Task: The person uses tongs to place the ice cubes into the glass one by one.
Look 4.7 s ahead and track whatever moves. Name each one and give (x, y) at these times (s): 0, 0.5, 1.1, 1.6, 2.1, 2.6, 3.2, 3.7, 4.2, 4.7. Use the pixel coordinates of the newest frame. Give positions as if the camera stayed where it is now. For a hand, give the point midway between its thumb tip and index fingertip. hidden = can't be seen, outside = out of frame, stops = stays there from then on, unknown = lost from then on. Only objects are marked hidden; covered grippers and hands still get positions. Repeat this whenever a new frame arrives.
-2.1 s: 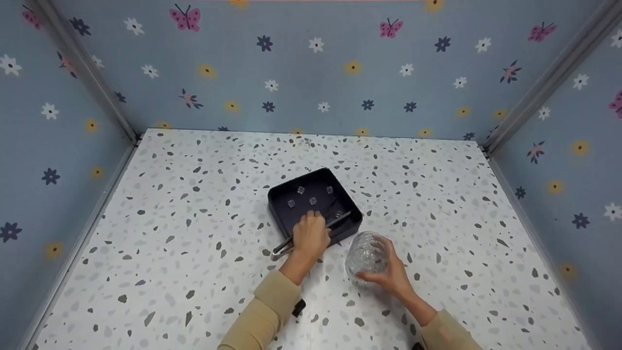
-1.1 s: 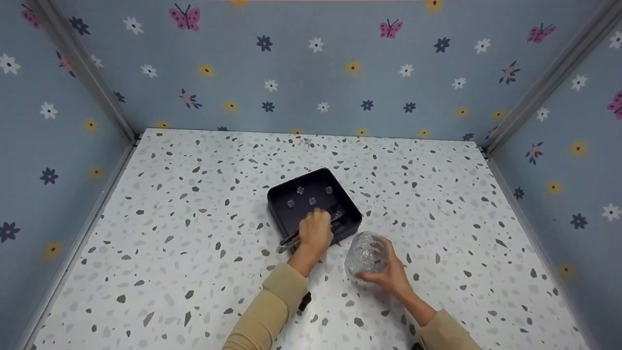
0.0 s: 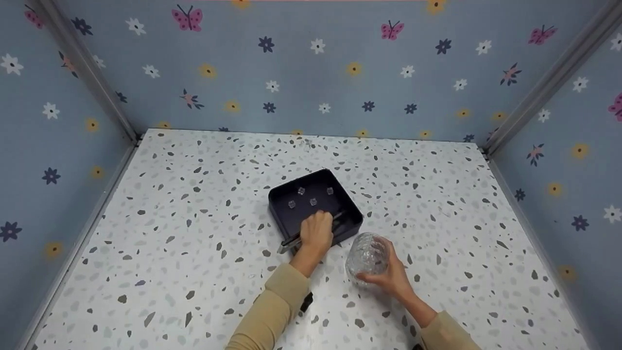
metal tongs: (312, 231) (313, 231) (313, 229) (313, 228) (315, 228) (319, 231) (324, 240) (327, 248) stops
clear ice cube: hidden hidden hidden hidden (350, 205) (358, 208) (366, 218) (372, 228) hidden hidden
left hand: (318, 220) (318, 220) (315, 219) (318, 218) (323, 217) (329, 220) (336, 227) (340, 237) (345, 235) (340, 232)

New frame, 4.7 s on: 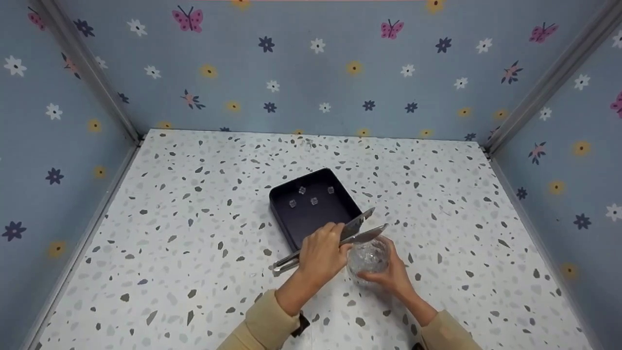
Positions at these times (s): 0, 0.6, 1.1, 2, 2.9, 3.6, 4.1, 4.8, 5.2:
metal tongs: (328, 243) (314, 236) (302, 230) (283, 221) (276, 218) stops
left hand: (340, 230) (324, 223) (312, 216) (291, 208) (282, 205) stops

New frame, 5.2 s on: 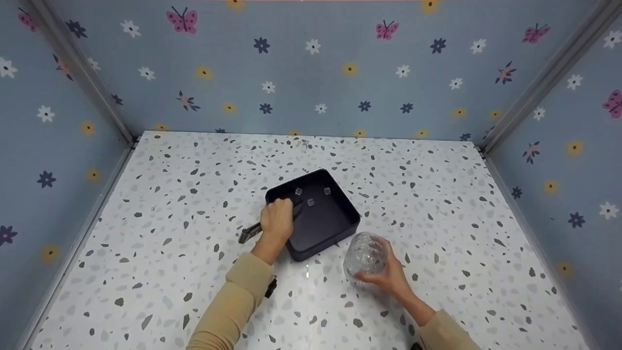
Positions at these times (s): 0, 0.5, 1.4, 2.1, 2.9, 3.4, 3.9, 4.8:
metal tongs: (273, 220) (273, 220) (282, 218) (295, 225) (316, 242) (324, 248) (329, 248) (318, 242)
clear ice cube: hidden hidden hidden (336, 197) (362, 215) (371, 226) hidden hidden
left hand: (280, 207) (279, 207) (287, 210) (307, 209) (329, 227) (338, 236) (341, 238) (329, 227)

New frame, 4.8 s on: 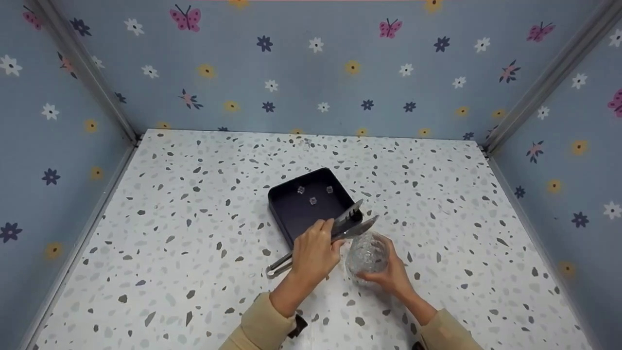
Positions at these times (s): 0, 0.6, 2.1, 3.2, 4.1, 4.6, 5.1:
metal tongs: (321, 240) (308, 233) (293, 220) (291, 216) stops
left hand: (332, 225) (318, 217) (299, 206) stops

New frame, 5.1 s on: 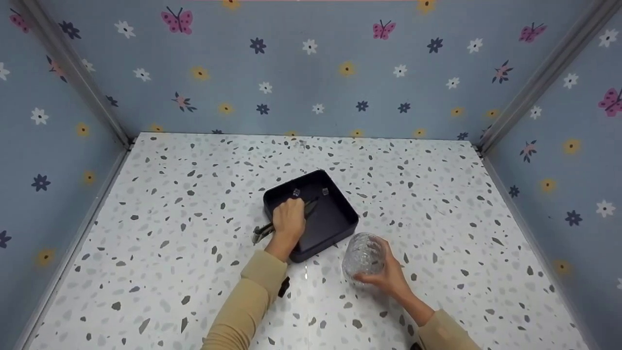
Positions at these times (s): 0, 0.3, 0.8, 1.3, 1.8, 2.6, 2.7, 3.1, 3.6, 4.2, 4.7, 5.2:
metal tongs: (287, 218) (287, 217) (286, 217) (288, 218) (291, 221) (301, 232) (303, 234) (309, 243) (316, 252) (322, 252) (320, 247) (310, 241)
clear ice cube: hidden hidden hidden hidden hidden (343, 206) (345, 209) (353, 219) (362, 229) hidden hidden hidden
left hand: (292, 206) (291, 206) (290, 207) (293, 207) (298, 210) (313, 219) (315, 222) (322, 230) (330, 240) (334, 240) (332, 233) (322, 226)

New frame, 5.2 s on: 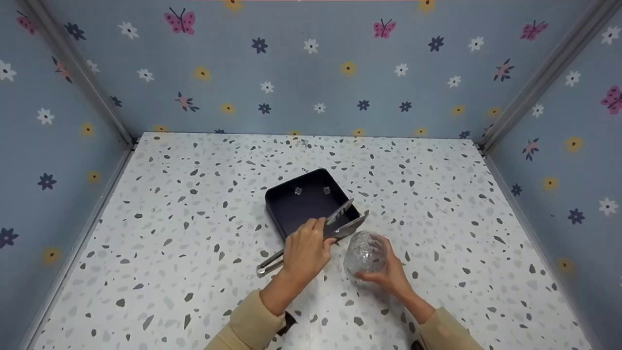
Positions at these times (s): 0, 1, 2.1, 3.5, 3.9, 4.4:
metal tongs: (311, 238) (293, 227) (278, 212) (278, 206) stops
left hand: (323, 224) (301, 211) (285, 197) stops

